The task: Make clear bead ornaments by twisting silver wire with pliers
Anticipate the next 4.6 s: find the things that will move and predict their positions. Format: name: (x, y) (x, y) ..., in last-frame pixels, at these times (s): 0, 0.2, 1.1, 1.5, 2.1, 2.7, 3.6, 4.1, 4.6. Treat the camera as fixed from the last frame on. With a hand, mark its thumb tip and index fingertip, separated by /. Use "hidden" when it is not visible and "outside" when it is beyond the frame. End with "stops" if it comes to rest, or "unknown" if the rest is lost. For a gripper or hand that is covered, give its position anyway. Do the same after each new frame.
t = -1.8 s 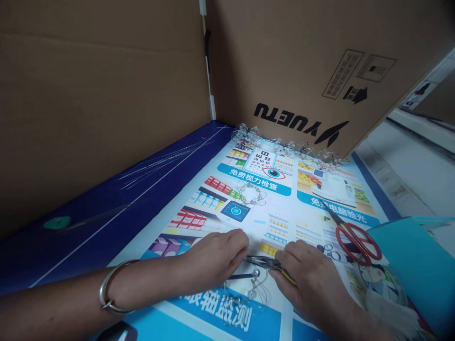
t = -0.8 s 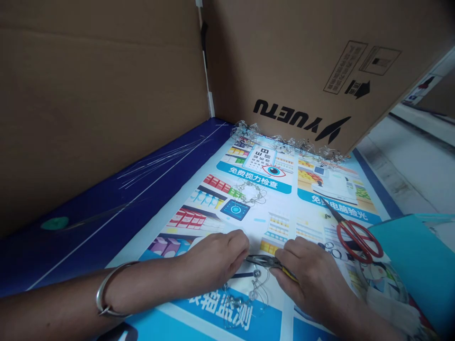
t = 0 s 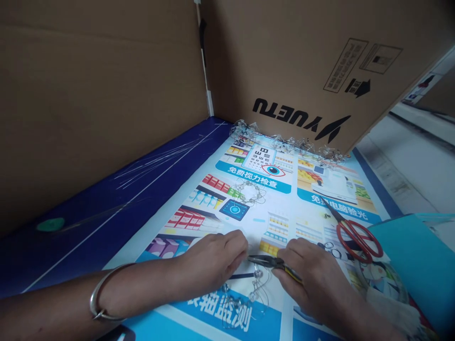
yellow-handled needle-nose pliers: (276, 263) (276, 264) (275, 267) (274, 266) (280, 259) (278, 262) (335, 253) (322, 253) (323, 249)
clear bead and silver wire ornament: (245, 281) (245, 282) (245, 282) (244, 283) (245, 273) (243, 278) (238, 264) stops
left hand: (239, 252)/(239, 257) (238, 254)/(240, 259) (233, 258)/(238, 263) (233, 259)/(239, 263) (236, 251)/(241, 252) (234, 255)/(236, 260) (231, 245)/(230, 250) (233, 243)/(232, 249) (235, 243)/(233, 249)
right hand: (278, 268)/(280, 267) (279, 269)/(281, 269) (277, 271)/(280, 273) (277, 272)/(279, 274) (282, 266)/(284, 266) (282, 268)/(284, 268) (346, 261)/(352, 263) (328, 257)/(333, 261) (326, 252)/(329, 255)

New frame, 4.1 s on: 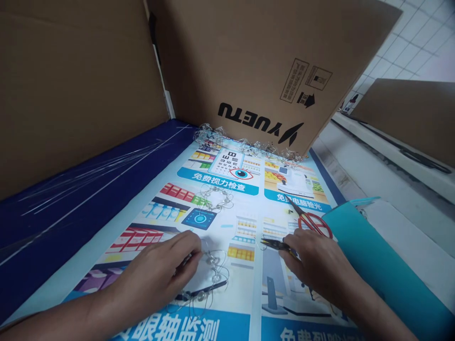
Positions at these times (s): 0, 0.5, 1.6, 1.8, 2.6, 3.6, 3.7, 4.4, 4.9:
yellow-handled needle-nose pliers: (283, 246) (284, 242) (235, 249) (234, 250) (239, 248) (240, 255) (239, 256) (245, 245) (243, 248)
left hand: (195, 255)/(194, 261) (196, 255)/(195, 261) (200, 255)/(204, 253) (198, 253)/(201, 255) (193, 253)/(193, 258) (186, 250)/(188, 257) (186, 251)/(190, 257) (190, 246)/(199, 245) (202, 248)/(196, 260)
right hand: (287, 249)/(292, 251) (286, 244)/(290, 246) (246, 254)/(241, 254) (244, 255)/(239, 255) (239, 254)/(242, 254) (241, 259)/(247, 271) (240, 259)/(247, 271) (249, 252)/(249, 246) (247, 254)/(248, 249)

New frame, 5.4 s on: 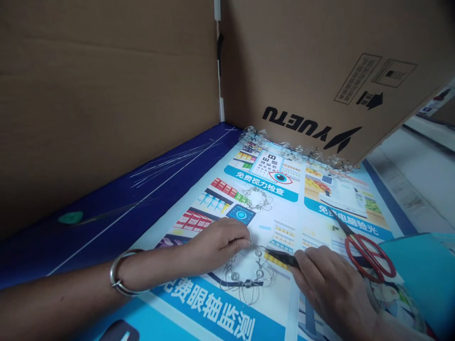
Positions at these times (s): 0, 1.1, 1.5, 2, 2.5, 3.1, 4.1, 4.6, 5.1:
yellow-handled needle-nose pliers: (291, 260) (284, 259) (284, 260) (283, 259) (284, 261) (284, 259) (280, 258) (288, 245) (282, 251)
clear bead and silver wire ornament: (245, 266) (247, 270) (247, 270) (249, 270) (249, 270) (248, 269) (246, 274) stops
right hand: (298, 269)/(297, 260) (299, 267)/(289, 257) (301, 268)/(289, 258) (302, 269)/(289, 259) (307, 274)/(292, 266) (308, 274)/(293, 266) (301, 268)/(295, 268) (303, 250)/(293, 242) (296, 255)/(286, 244)

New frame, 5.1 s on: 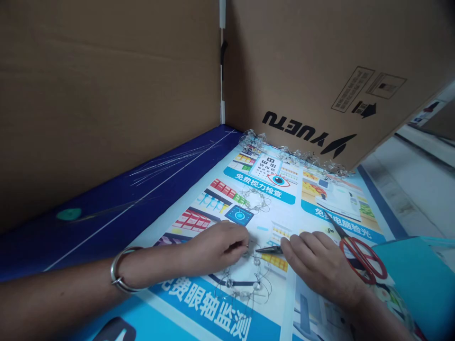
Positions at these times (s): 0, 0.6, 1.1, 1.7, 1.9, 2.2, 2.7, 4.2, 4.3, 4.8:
yellow-handled needle-nose pliers: (279, 250) (279, 257) (280, 260) (285, 254) (284, 256) (284, 258) (274, 262) (270, 258) (271, 257) (272, 250)
left hand: (245, 245)/(242, 254) (243, 248)/(242, 253) (244, 248)/(243, 253) (245, 264)/(249, 267) (248, 266)/(252, 269) (247, 263)/(253, 264) (239, 255)/(251, 254) (232, 252)/(246, 254) (235, 252)/(247, 253) (239, 246)/(244, 253)
right hand: (292, 254)/(283, 243) (296, 262)/(288, 258) (293, 262)/(293, 265) (299, 256)/(298, 260) (297, 257)/(297, 261) (296, 258)/(297, 262) (289, 265)/(285, 266) (286, 266)/(280, 266) (288, 265)/(281, 264) (289, 260)/(280, 254)

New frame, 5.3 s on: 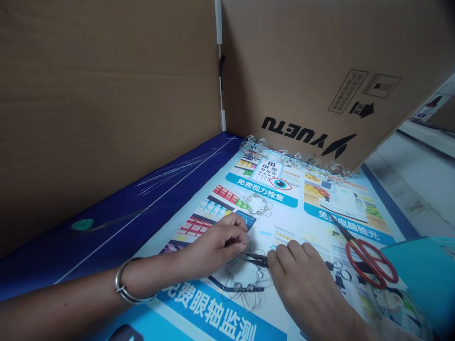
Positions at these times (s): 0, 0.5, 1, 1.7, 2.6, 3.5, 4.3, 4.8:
yellow-handled needle-nose pliers: (266, 261) (264, 263) (271, 257) (271, 253) (273, 252) (268, 252) (271, 255) (269, 257)
clear bead and silver wire ornament: (244, 272) (241, 270) (240, 270) (235, 268) (232, 266) (232, 269) (237, 274) (237, 276)
left hand: (244, 243)/(244, 252) (243, 241)/(243, 249) (243, 241)/(243, 248) (243, 243)/(244, 248) (243, 240)/(246, 246) (244, 247)/(249, 243) (233, 248)/(235, 255) (234, 248)/(233, 256)
right hand: (283, 269)/(273, 264) (274, 269)/(269, 261) (274, 262)/(272, 261) (272, 259)/(270, 258) (275, 257)/(271, 251) (269, 258)/(266, 253) (271, 260)/(268, 254) (274, 258)/(269, 251)

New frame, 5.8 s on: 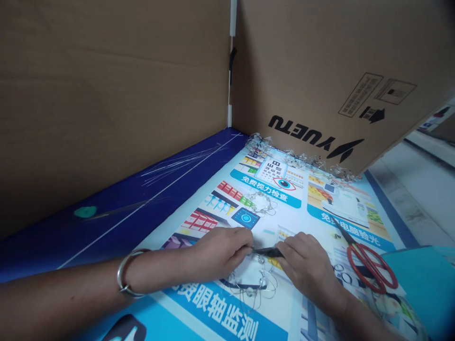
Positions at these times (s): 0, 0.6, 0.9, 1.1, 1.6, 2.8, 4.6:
yellow-handled needle-nose pliers: (276, 252) (276, 254) (276, 253) (276, 253) (278, 254) (280, 256) (274, 267)
left hand: (248, 248)/(248, 252) (245, 249)/(244, 254) (248, 246)/(244, 253) (249, 246)/(245, 253) (250, 249)/(246, 254) (255, 254)/(258, 256) (250, 250)/(253, 258)
right hand: (280, 255)/(277, 248) (277, 260)/(275, 253) (276, 259)/(274, 253) (276, 258)/(275, 253) (276, 259)/(274, 255) (279, 260)/(275, 259) (280, 272)/(278, 271)

